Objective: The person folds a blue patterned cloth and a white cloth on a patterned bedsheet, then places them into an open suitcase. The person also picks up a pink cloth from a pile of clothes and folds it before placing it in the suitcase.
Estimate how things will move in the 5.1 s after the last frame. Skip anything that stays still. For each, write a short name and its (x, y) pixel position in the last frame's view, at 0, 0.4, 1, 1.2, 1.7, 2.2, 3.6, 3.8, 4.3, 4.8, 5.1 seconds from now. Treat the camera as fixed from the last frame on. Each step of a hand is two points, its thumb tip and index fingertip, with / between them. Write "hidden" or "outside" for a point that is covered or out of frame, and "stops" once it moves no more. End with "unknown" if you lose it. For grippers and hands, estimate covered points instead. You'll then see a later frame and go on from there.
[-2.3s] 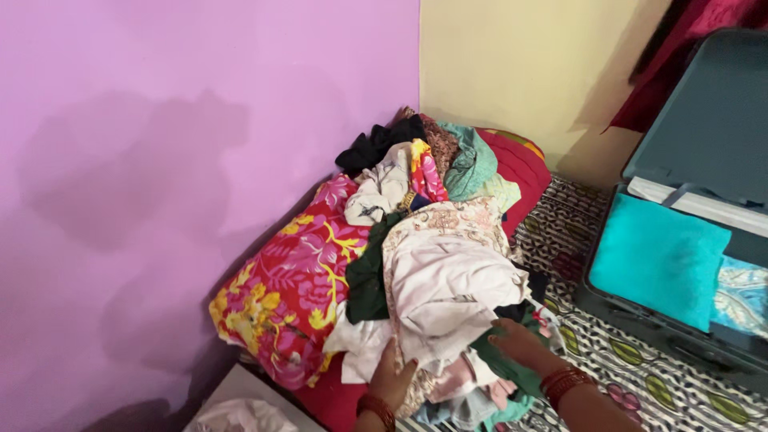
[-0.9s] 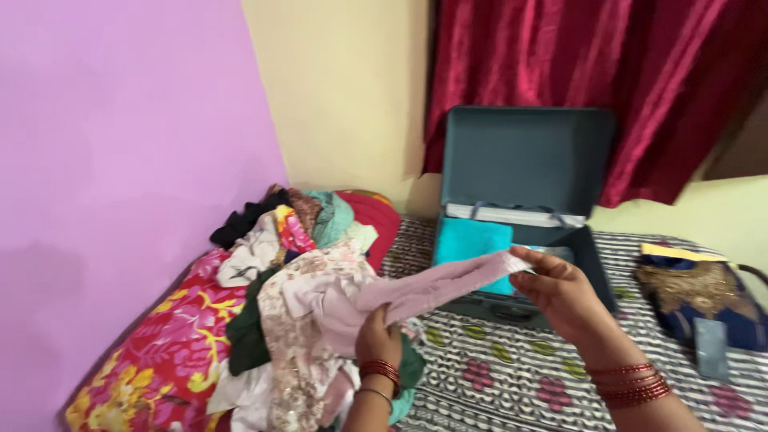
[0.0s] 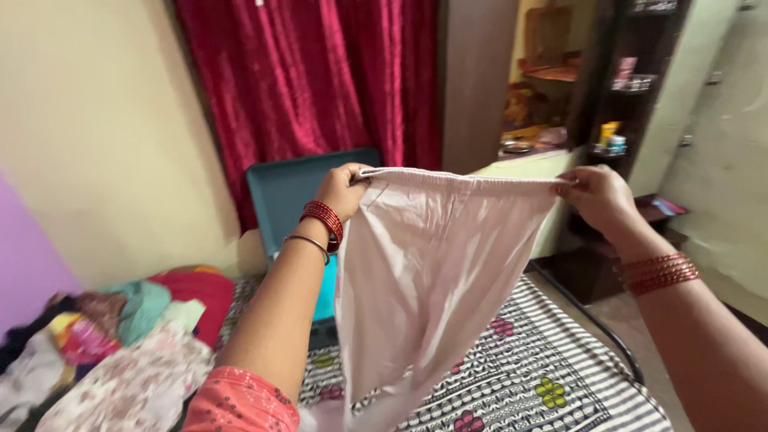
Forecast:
pale pink leggings: (426, 270) (468, 265) (426, 290) (425, 288) (410, 279) (441, 282) outside outside (767, 318) (711, 276) (699, 283)
left hand: (370, 180)/(375, 174) (387, 164)/(390, 163) (363, 193)/(367, 196) (379, 208)/(374, 214) (431, 188)/(424, 189) (454, 182)/(466, 184) (700, 308)/(705, 306) (704, 317)/(725, 313) (672, 345)/(660, 341) (578, 274)/(584, 272) (600, 310)/(602, 303)
right hand: (556, 187)/(562, 181) (584, 161)/(586, 162) (514, 190)/(513, 191) (479, 203)/(478, 206) (429, 176)/(420, 184) (440, 196)/(450, 176) outside outside outside outside outside

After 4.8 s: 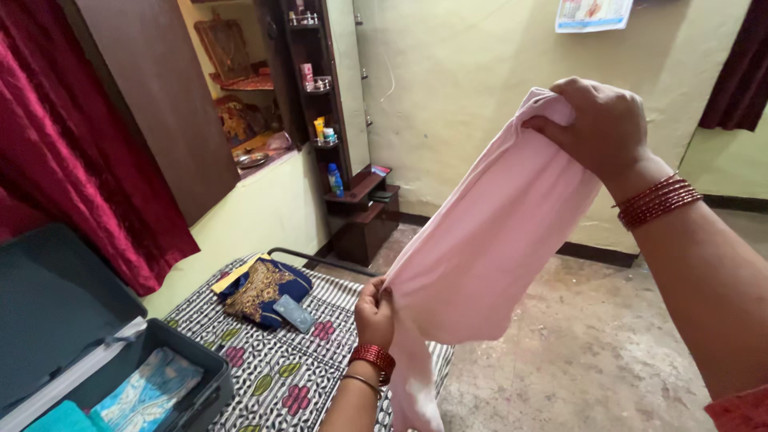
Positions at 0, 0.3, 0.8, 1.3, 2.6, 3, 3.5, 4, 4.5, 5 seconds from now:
pale pink leggings: (474, 252) (471, 262) (438, 332) (401, 335) (385, 366) (388, 334) (389, 328) (382, 340) (355, 364) (319, 369)
left hand: (389, 285)/(391, 279) (419, 313)/(416, 303) (401, 265)/(417, 267) (382, 276)/(400, 278) (315, 307)/(298, 286) (334, 279)/(293, 248) (329, 286)/(304, 255) (316, 282)/(315, 267) (287, 316)/(283, 281) (254, 314)/(264, 297)
right hand: (528, 118)/(557, 98) (527, 120)/(553, 102) (456, 234)/(473, 217) (451, 309)/(414, 344) (434, 303)/(430, 296) (453, 268)/(441, 255) (447, 272)/(437, 263) (441, 269)/(438, 266) (414, 285)/(413, 277) (382, 301)/(378, 288)

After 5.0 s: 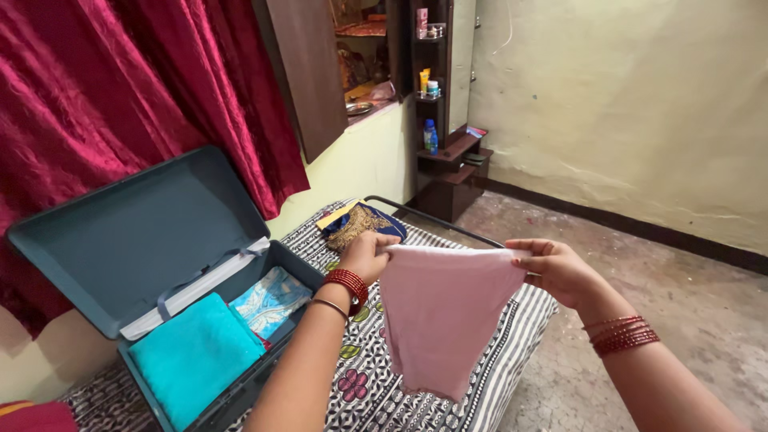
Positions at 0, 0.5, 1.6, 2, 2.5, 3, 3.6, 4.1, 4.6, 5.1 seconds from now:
pale pink leggings: (446, 312) (460, 279) (421, 324) (407, 356) (400, 344) (407, 340) (410, 345) (413, 348) (414, 341) (413, 337)
left hand: (391, 252)/(399, 238) (420, 220)/(427, 220) (345, 356)/(354, 353) (327, 427)/(330, 414) (406, 385)/(381, 375) (415, 381)/(388, 374) (430, 400)/(421, 397) (432, 425)/(423, 425) (396, 361)/(371, 351) (397, 363)/(372, 354)
right hand: (516, 258)/(507, 246) (518, 245)/(520, 236) (442, 380)/(440, 370) (418, 387)/(416, 378) (432, 302)/(442, 291) (439, 293)/(444, 293) (449, 287)/(450, 277) (429, 335)/(425, 325) (442, 323)/(443, 314) (402, 325)/(394, 310)

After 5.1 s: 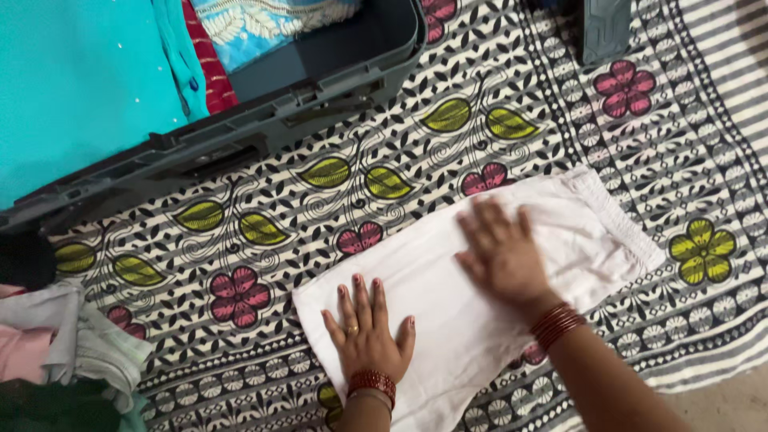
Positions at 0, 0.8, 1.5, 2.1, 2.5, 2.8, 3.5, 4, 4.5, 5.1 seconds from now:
pale pink leggings: (462, 294) (475, 284) (470, 300) (465, 306) (456, 297) (461, 293) (574, 426) (473, 301) (466, 283) (469, 288)
left hand: (408, 318)/(375, 279) (409, 316)/(376, 276) (319, 297)/(289, 269) (353, 407)/(308, 387) (361, 398)/(355, 395) (356, 398)/(350, 388) outside (390, 347)/(342, 332) (394, 392)/(362, 392) (358, 410)/(357, 400)
right hand: (457, 252)/(461, 208) (439, 304)/(454, 269) (440, 310)/(451, 275) (438, 309)/(450, 276) (524, 305)/(553, 287) (580, 253)/(583, 261) outside/(739, 306) (537, 276)/(558, 250) (603, 243)/(661, 230) (622, 257)/(620, 250)

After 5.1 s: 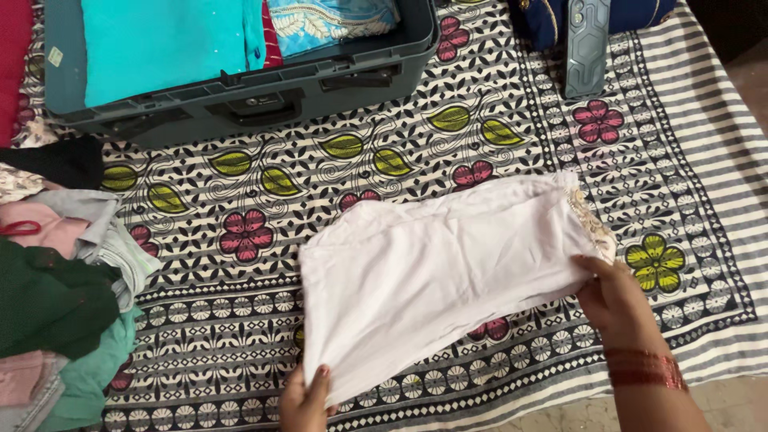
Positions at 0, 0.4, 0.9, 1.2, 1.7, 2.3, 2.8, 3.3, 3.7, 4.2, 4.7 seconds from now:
pale pink leggings: (446, 270) (423, 293) (416, 291) (416, 287) (412, 288) (440, 303) (447, 332) (449, 328) (452, 329) (466, 329) (451, 328)
left hand: (323, 372)/(324, 367) (314, 374)/(305, 379) (310, 343)/(301, 353) (309, 343)/(299, 352) (305, 345)/(301, 353) (309, 365)/(304, 348) (318, 341)/(304, 344) (302, 286)/(290, 288) (402, 333)/(371, 293) (365, 313)/(331, 284) (361, 306)/(352, 297)
right hand: (582, 256)/(582, 255) (570, 269)/(578, 276) (553, 266)/(567, 250) (548, 241)/(557, 243) (536, 243)/(569, 240) (603, 253)/(594, 258) (600, 269)/(597, 278) (582, 234)/(584, 235) (518, 305)/(524, 271) (408, 275)/(402, 252) (370, 273)/(370, 258)

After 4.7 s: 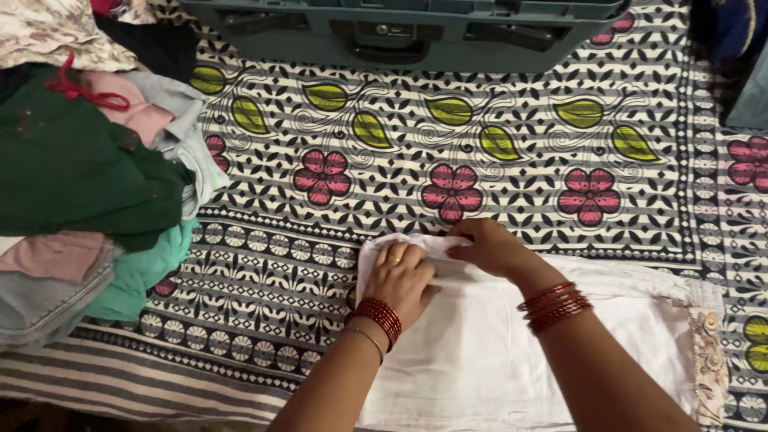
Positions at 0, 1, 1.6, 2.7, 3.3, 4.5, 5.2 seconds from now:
left hand: (436, 288)/(429, 276) (481, 310)/(463, 262) (482, 299)/(462, 254) (483, 299)/(458, 253) (481, 300)/(457, 253) (395, 242)/(359, 206) (456, 347)/(442, 296)
right hand: (450, 256)/(451, 238) (502, 308)/(500, 277) (679, 312)/(712, 307) (701, 346)/(740, 325) (549, 330)/(581, 289) (485, 323)/(513, 297) (478, 318)/(507, 291)

